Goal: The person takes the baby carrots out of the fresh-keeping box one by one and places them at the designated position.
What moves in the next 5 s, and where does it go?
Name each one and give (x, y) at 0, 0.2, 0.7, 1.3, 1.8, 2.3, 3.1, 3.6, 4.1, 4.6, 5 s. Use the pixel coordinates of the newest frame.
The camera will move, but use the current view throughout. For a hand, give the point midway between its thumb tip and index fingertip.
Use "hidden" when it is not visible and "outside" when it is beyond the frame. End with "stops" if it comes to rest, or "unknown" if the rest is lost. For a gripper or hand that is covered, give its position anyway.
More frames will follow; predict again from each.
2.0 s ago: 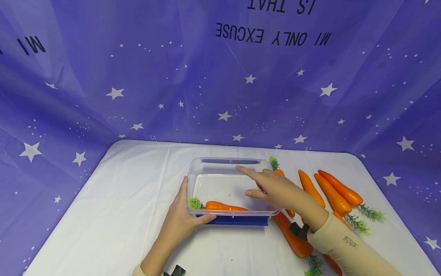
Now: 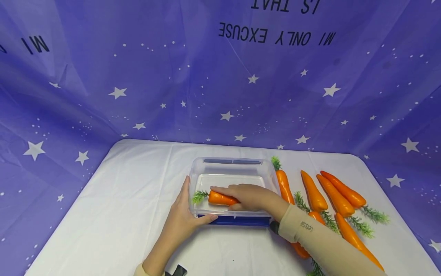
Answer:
orange carrot with green leaves: (224, 199) (225, 197) (233, 185) (275, 182) (328, 203) (370, 223) (380, 242) (376, 239) (373, 237) stops
right hand: (219, 201) (219, 199) (228, 186) (271, 182) (321, 198) (364, 222) (373, 244) (368, 239) stops

